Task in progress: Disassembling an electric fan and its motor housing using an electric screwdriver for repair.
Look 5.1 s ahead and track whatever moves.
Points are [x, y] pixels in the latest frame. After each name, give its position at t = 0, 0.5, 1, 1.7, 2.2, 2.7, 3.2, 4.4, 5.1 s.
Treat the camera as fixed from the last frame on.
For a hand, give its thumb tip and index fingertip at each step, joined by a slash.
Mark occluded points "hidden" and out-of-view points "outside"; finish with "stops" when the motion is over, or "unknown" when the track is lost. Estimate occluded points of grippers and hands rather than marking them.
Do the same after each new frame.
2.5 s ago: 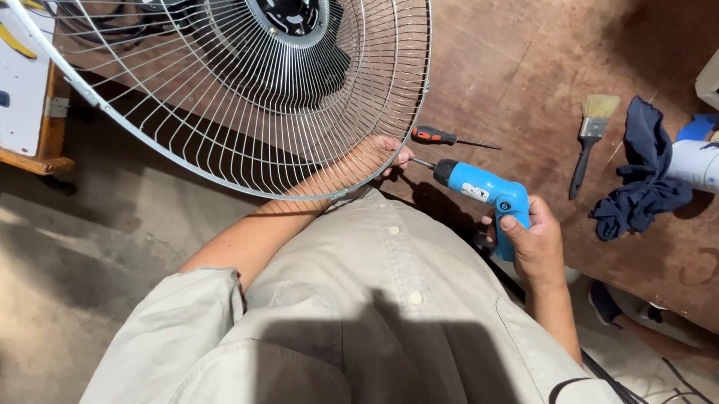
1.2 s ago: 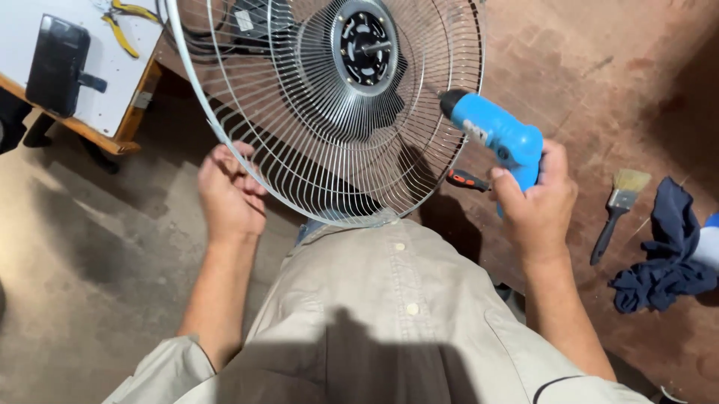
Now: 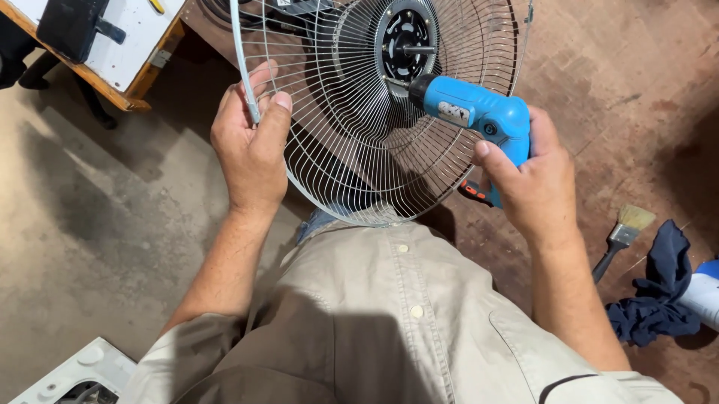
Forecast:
blue electric screwdriver: [485, 112] [485, 97] [468, 103] [462, 108] [470, 99] [467, 107] [478, 108] [531, 72] [533, 68]
round wire fan guard: [388, 67] [387, 67] [379, 68] [396, 50] stops
black fan motor: [388, 50] [388, 50] [388, 50] [388, 50] [388, 50] [388, 50] [388, 50] [391, 44] [396, 39]
left hand: [281, 98]/[277, 71] [284, 99]/[278, 66] [258, 68]/[260, 37] [381, 104]/[373, 83] [363, 77]/[374, 76] [359, 73]/[368, 75] [363, 77]/[375, 78] [428, 51]/[434, 78] [438, 54]/[440, 79]
right hand: [482, 146]/[503, 118] [487, 137]/[501, 112] [471, 150]/[493, 107] [469, 151]/[486, 106] [475, 143]/[498, 94] [469, 151]/[493, 102] [477, 148]/[498, 100] [527, 106]/[553, 78] [528, 106]/[553, 81]

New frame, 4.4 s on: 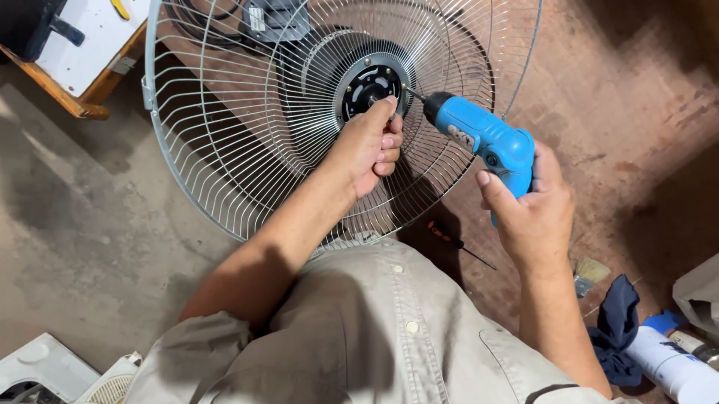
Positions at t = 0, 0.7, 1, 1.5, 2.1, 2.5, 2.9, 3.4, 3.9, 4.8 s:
blue electric screwdriver: [490, 136] [494, 130] [493, 130] [496, 133] [499, 135] [501, 134] [497, 131] [504, 130] [527, 141] [495, 134]
left hand: [393, 99]/[397, 126] [402, 104]/[402, 129] [398, 101]/[401, 129] [382, 95]/[395, 141] [399, 102]/[393, 106] [409, 82]/[417, 81] [409, 85]/[419, 80] [404, 81]/[413, 77] [395, 85]/[403, 89] [379, 329]/[374, 326]
right hand: [483, 170]/[511, 144] [485, 168]/[513, 145] [487, 165]/[512, 143] [484, 170]/[511, 147] [491, 175]/[510, 155] [491, 171]/[508, 151] [490, 172]/[509, 152] [496, 167]/[512, 148] [521, 173]/[529, 159] [489, 175]/[500, 147]

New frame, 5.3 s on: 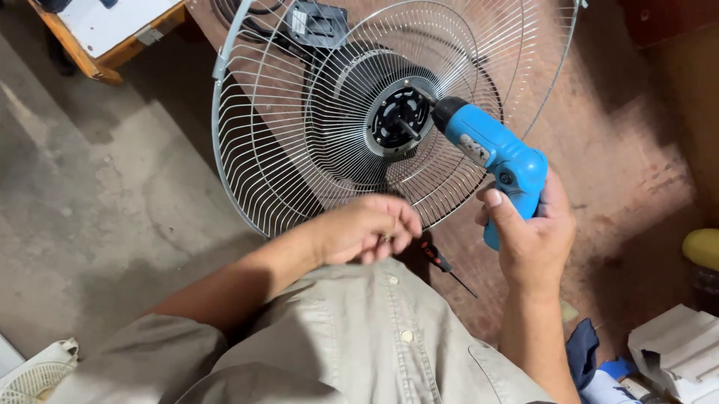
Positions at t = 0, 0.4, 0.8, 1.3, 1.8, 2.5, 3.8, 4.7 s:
blue electric screwdriver: [502, 149] [495, 147] [493, 141] [491, 138] [493, 138] [494, 135] [525, 152] [547, 233]
round wire fan guard: [393, 112] [393, 112] [393, 112] [393, 112] [393, 112] [393, 112] [393, 112] [406, 120]
left hand: [398, 230]/[415, 228] [418, 126]/[426, 145] [428, 123]/[428, 145] [428, 118]/[428, 145] [423, 129]/[426, 152] [408, 110]/[403, 99] [395, 94]/[403, 87] [255, 100]/[266, 90]
right hand: [488, 189]/[513, 162] [483, 185]/[507, 163] [483, 184]/[513, 165] [477, 183]/[511, 160] [480, 181]/[512, 158] [481, 177]/[508, 153] [513, 188]/[535, 167] [531, 246]/[543, 274]

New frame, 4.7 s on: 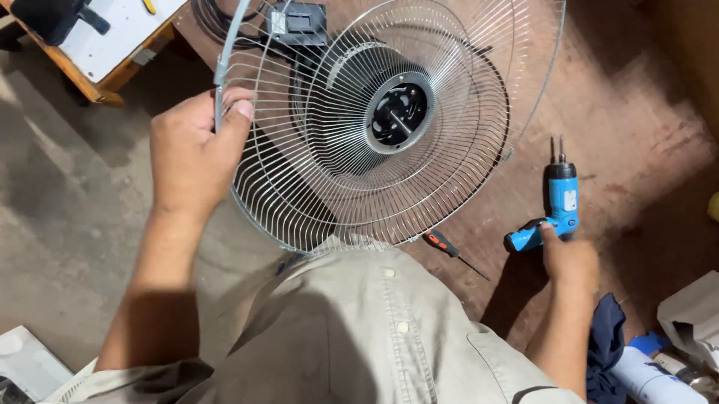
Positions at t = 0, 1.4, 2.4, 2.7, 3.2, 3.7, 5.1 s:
blue electric screwdriver: [559, 208] [574, 171] [483, 137] [488, 118] [484, 118] [487, 115] [591, 228]
round wire fan guard: [393, 108] [387, 105] [385, 103] [384, 103] [383, 101] [384, 101] [455, 114]
left hand: [243, 105]/[254, 94] [231, 99]/[240, 118] [235, 97]/[242, 125] [237, 97]/[224, 150] [237, 105]/[245, 118] [240, 109]/[247, 124] [319, 65]/[301, 103]
right hand: [544, 222]/[560, 250] [555, 192]/[562, 179] [465, 171]/[486, 164] [468, 149]/[495, 141] [467, 151]/[493, 141] [469, 148]/[503, 141] [620, 252]/[574, 232]

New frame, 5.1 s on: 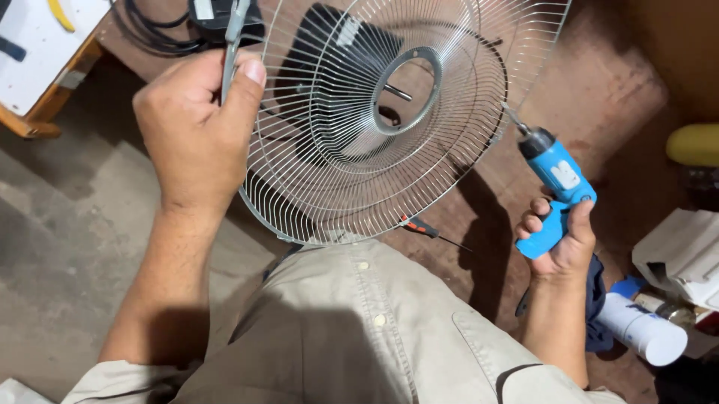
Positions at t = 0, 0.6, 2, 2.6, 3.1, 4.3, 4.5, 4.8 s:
blue electric screwdriver: [561, 185] [557, 228] [507, 260] [475, 245] [471, 237] [385, 128] [378, 130] [378, 125]
round wire fan guard: [404, 90] [466, 37] [533, 131] stops
black fan motor: [337, 62] [337, 62] [337, 62] [337, 62] [335, 86] [273, 63] [267, 58] [269, 57]
left hand: [252, 57]/[242, 100] outside [445, 249]/[441, 229] [462, 243]/[451, 233] [403, 112]/[410, 131] [330, 104]/[319, 131] stops
right hand: [590, 204]/[546, 192] [579, 244]/[544, 230] [534, 281]/[498, 260] [502, 275]/[457, 253] [493, 271]/[456, 249] [371, 169]/[411, 165] [360, 172]/[401, 169] [364, 166]/[401, 161]

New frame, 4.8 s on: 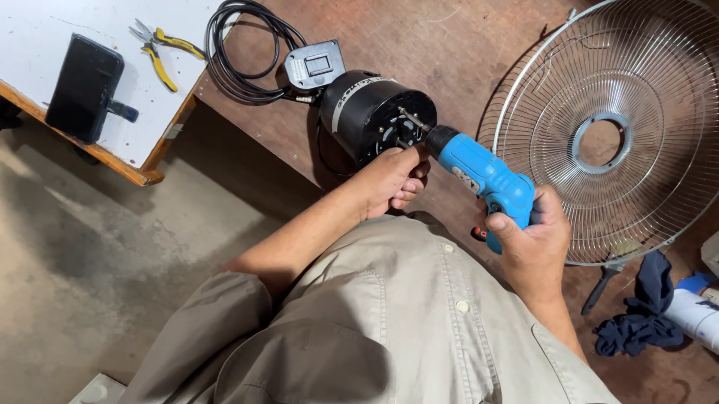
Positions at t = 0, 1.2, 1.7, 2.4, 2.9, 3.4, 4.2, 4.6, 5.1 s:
blue electric screwdriver: [490, 177] [467, 146] [466, 140] [506, 183] [482, 183] [518, 189] [533, 180] [527, 184] [544, 172]
black fan motor: [379, 117] [367, 110] [369, 107] [372, 118] [366, 84] stops
left hand: [435, 148]/[421, 172] [419, 136]/[400, 161] [419, 130]/[398, 159] [411, 135]/[405, 172] [394, 99]/[409, 86] [448, 61]/[449, 86] [450, 56]/[439, 95] [456, 61]/[447, 90] [466, 39]/[461, 85]
right hand: [486, 220]/[508, 205] [463, 192]/[520, 181] [458, 182]/[521, 183] [517, 211]/[522, 207] [479, 210]/[502, 208] [536, 224]/[535, 224] [556, 221]/[544, 212] [544, 226]/[537, 213] [580, 199]/[533, 185]

